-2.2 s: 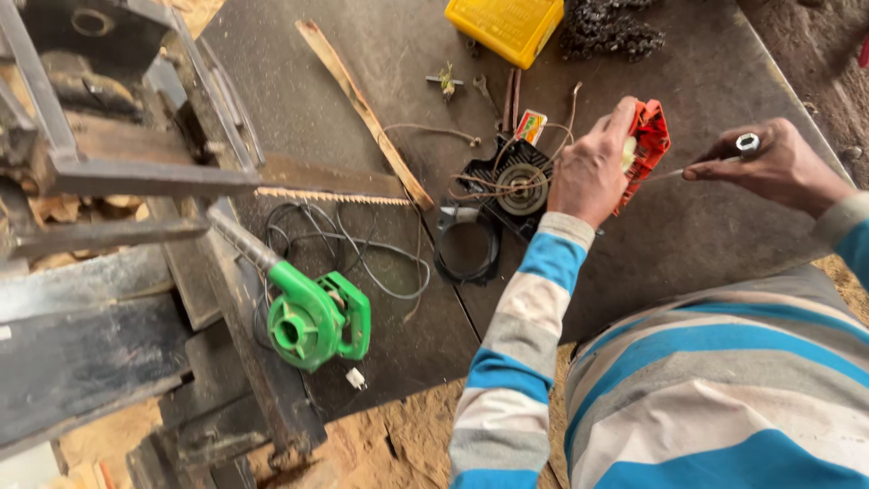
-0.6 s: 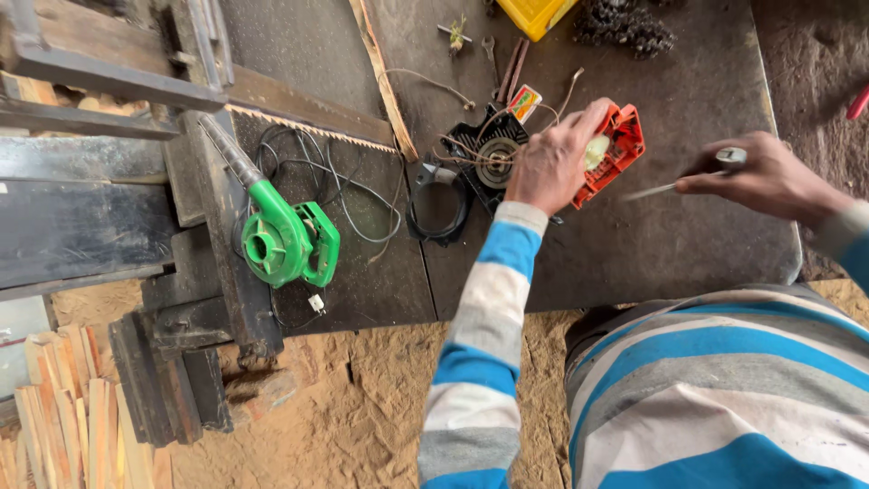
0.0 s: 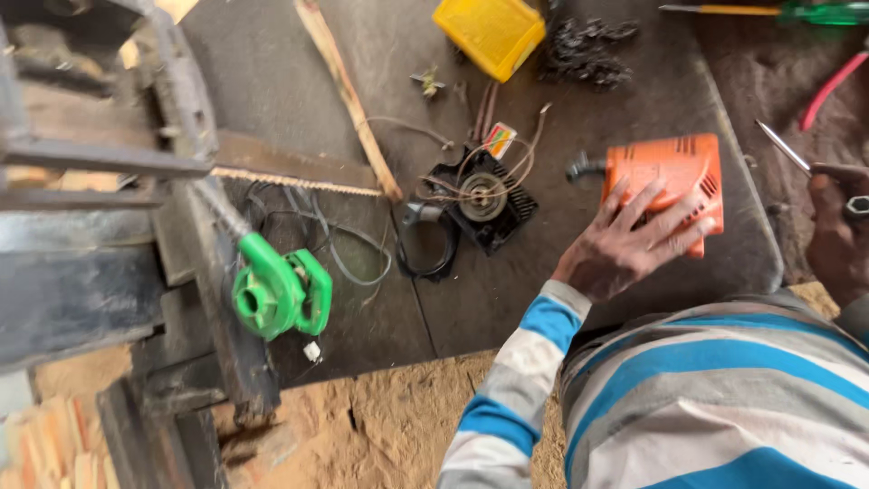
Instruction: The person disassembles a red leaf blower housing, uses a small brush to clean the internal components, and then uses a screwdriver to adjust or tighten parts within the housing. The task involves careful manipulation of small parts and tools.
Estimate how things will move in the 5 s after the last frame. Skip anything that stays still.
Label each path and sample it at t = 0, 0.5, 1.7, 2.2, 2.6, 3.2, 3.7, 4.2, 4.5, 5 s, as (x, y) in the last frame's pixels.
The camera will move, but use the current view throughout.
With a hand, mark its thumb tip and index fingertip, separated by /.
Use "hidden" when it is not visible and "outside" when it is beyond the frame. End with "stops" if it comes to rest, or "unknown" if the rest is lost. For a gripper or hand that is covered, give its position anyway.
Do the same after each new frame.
orange-red recoil starter housing: (665, 183) (651, 145) (529, 194) (505, 175) (505, 180) (508, 173) (509, 173) (516, 172) (512, 163) (518, 175)
T-shaped socket wrench screwdriver: (815, 174) (756, 188) (588, 74) (619, 153) (582, 156) (576, 153) (580, 158) (547, 185) (553, 195) (552, 223)
left hand: (664, 239)/(707, 215) (613, 183)/(641, 144) (454, 164)/(508, 126) (428, 154)/(487, 94) (439, 162)/(487, 97) (443, 154)/(484, 91) (432, 169)/(479, 92) (424, 152)/(490, 80) (417, 153)/(484, 74) (423, 166)/(485, 99)
right hand: (815, 179)/(815, 176) (764, 206)/(766, 192) (592, 104)/(576, 80) (616, 161)/(614, 140) (576, 170)/(569, 138) (580, 167)/(577, 143) (586, 172)/(581, 152) (557, 204)/(550, 178) (560, 211)/(553, 191) (551, 234)/(542, 211)

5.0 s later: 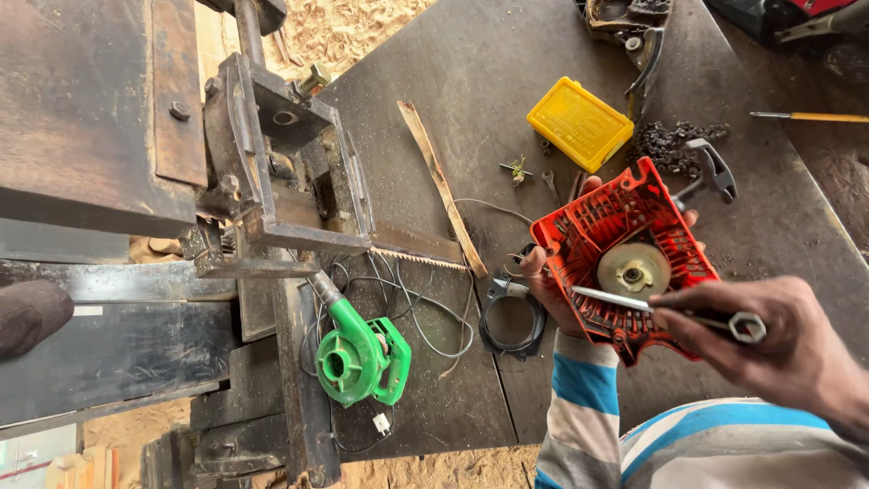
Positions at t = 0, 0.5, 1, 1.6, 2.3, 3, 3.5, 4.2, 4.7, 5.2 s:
orange-red recoil starter housing: (627, 262) (644, 262) (642, 261) (640, 257) (640, 252) (649, 251) (619, 248) (667, 246) (635, 247) (671, 229)
T-shaped socket wrench screwdriver: (665, 310) (668, 288) (667, 291) (668, 286) (672, 287) (675, 291) (675, 281) (800, 152) (776, 195) (706, 316)
left hand: (534, 247)/(592, 192) (545, 248)/(614, 194) (546, 246)/(612, 194) (551, 229)/(617, 180) (562, 232)/(616, 179) (561, 234)/(609, 180) (528, 243)/(573, 189) (556, 231)/(644, 198) (547, 254)/(616, 196) (583, 244)/(640, 160)
right hand: (666, 321)/(653, 298) (677, 316)/(667, 296) (676, 314)/(668, 293) (673, 304)/(671, 287) (679, 305)/(673, 281) (677, 305)/(673, 283) (683, 295)/(675, 266) (746, 201)/(746, 208) (795, 225)/(786, 205) (741, 353)/(699, 302)

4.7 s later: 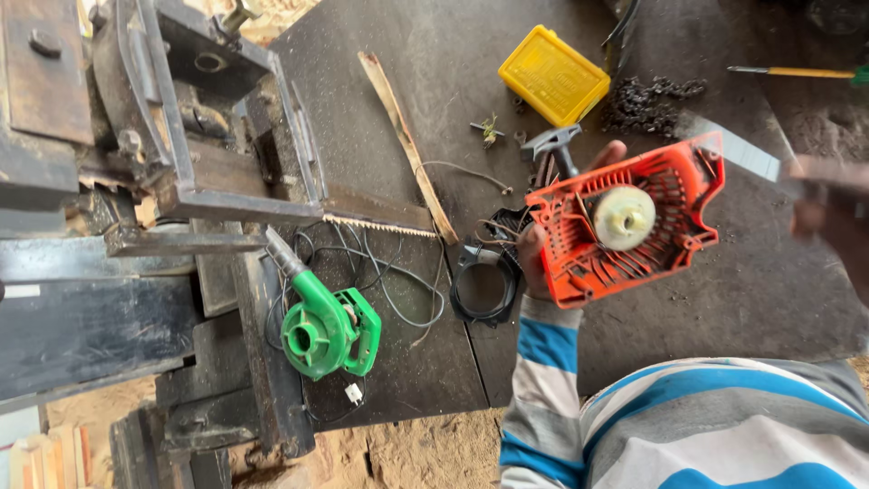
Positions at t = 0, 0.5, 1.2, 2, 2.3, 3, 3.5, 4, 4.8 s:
orange-red recoil starter housing: (625, 221) (664, 202) (684, 191) (685, 194) (683, 191) (690, 204) (675, 199) (680, 204) (716, 217)
T-shaped socket wrench screwdriver: (770, 166) (693, 293) (699, 289) (700, 289) (701, 292) (714, 298) (700, 297) (708, 293) (732, 307)
left hand: (533, 229)/(607, 166) (572, 219)/(635, 126) (578, 205)/(668, 133) (578, 202)/(666, 134) (584, 201)/(665, 129) (607, 230)/(659, 167) (595, 213)/(654, 139) (605, 223)/(655, 132) (607, 242)/(703, 150)
right hand: (787, 198)/(779, 177) (726, 330)/(687, 279) (746, 316)/(701, 275) (755, 319)/(704, 282) (747, 317)/(703, 281) (748, 326)/(714, 282) (738, 330)/(699, 285) (739, 320)/(708, 281) (739, 319)/(715, 288)

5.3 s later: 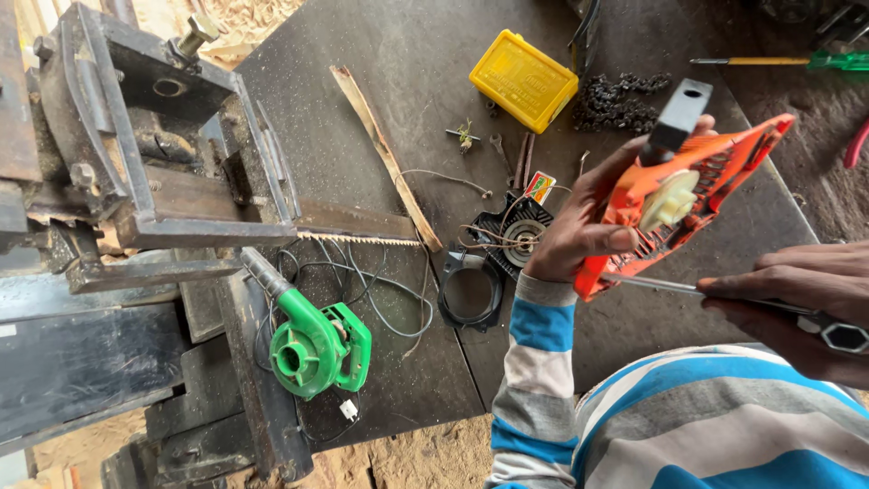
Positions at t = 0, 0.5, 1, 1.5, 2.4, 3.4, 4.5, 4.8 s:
orange-red recoil starter housing: (672, 204) (679, 206) (703, 223) (700, 225) (652, 185) (661, 190) (605, 251) (616, 239)
T-shaped socket wrench screwdriver: (717, 292) (715, 286) (734, 271) (734, 253) (703, 267) (731, 285) (637, 342) (704, 342)
left hand: (634, 241)/(668, 147) (622, 242)/(666, 159) (642, 236)/(704, 162) (663, 228)/(721, 161) (580, 174)/(643, 122) (601, 180)/(654, 121) (560, 221)/(611, 181) (565, 206)/(622, 170)
right hand: (723, 306)/(704, 278) (726, 300)/(698, 275) (725, 291)/(714, 272) (729, 271)/(721, 255) (706, 287)/(703, 263) (727, 299)/(719, 272) (636, 352)/(639, 334) (688, 346)/(695, 326)

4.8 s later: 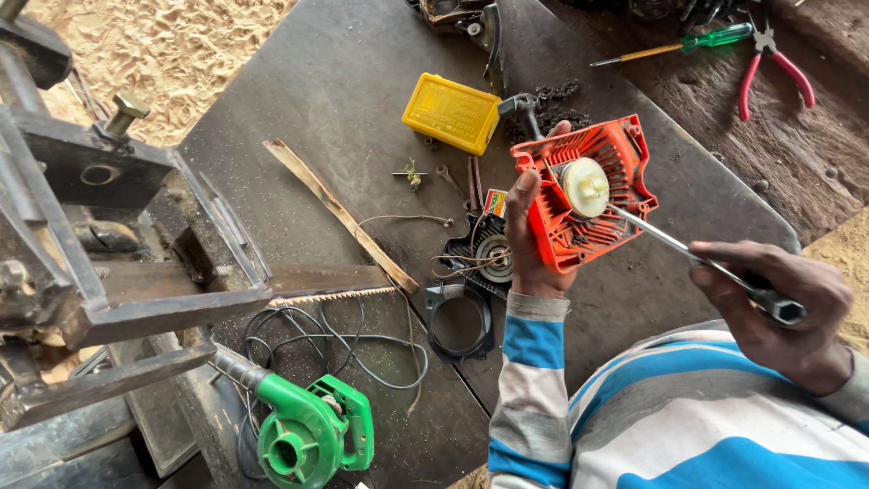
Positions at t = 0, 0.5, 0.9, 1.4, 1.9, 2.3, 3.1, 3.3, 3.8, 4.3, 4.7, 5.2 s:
orange-red recoil starter housing: (585, 192) (628, 168) (670, 146) (649, 150) (646, 166) (648, 163) (659, 158) (643, 150) (657, 156) (643, 164) stops
T-shaped socket wrench screwdriver: (701, 258) (718, 236) (769, 241) (709, 235) (720, 229) (733, 235) (752, 196) (767, 207) (751, 224) (738, 242) (733, 252) (729, 249)
left hand: (529, 174)/(566, 129) (549, 155)/(604, 115) (613, 151)/(659, 96) (640, 163)/(638, 101) (644, 175)/(646, 119) (646, 172)/(649, 103) (649, 182)/(653, 97) (613, 193)/(622, 97) (642, 213)/(641, 102) (636, 210)/(633, 107) (638, 205)/(636, 113) (647, 210)/(635, 106)
right hand: (688, 268)/(686, 246) (725, 259)/(716, 230) (762, 254)/(760, 229) (711, 247)/(705, 225) (715, 239)/(710, 224) (726, 244)/(722, 230) (753, 210)/(758, 199) (775, 216)/(779, 208) (750, 249)/(750, 242) (728, 255)/(733, 234) (717, 257)/(722, 241) (718, 272)/(717, 250)

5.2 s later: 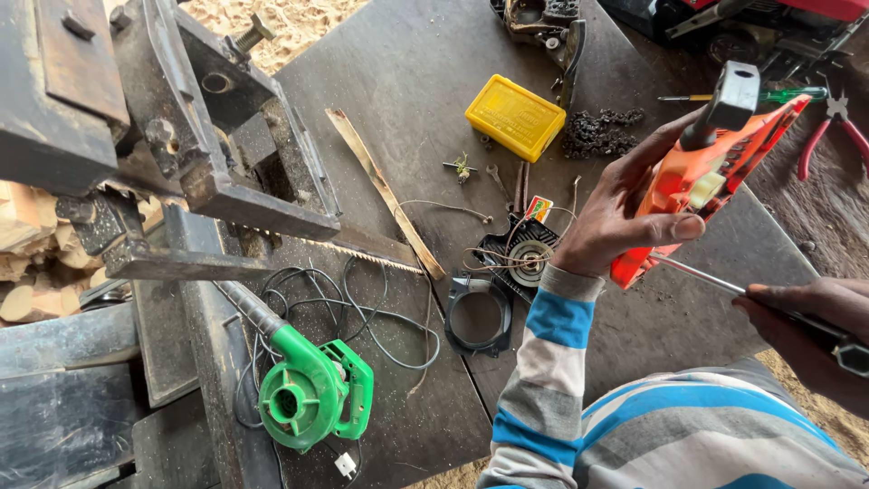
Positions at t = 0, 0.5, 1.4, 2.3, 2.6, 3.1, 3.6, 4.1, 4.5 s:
orange-red recoil starter housing: (701, 186) (704, 187) (694, 191) (690, 200) (690, 198) (693, 193) (690, 190) stops
T-shaped socket wrench screwdriver: (758, 296) (740, 287) (749, 291) (736, 287) (743, 289) (768, 298) (747, 284) (768, 296) (764, 291)
left hand: (694, 231)/(695, 133) (685, 227)/(691, 137) (673, 237)/(685, 140) (677, 234)/(687, 141) (673, 228)/(686, 137) (669, 230)/(690, 145) (656, 232)/(675, 147) (657, 229)/(675, 146) (667, 237)/(682, 143)

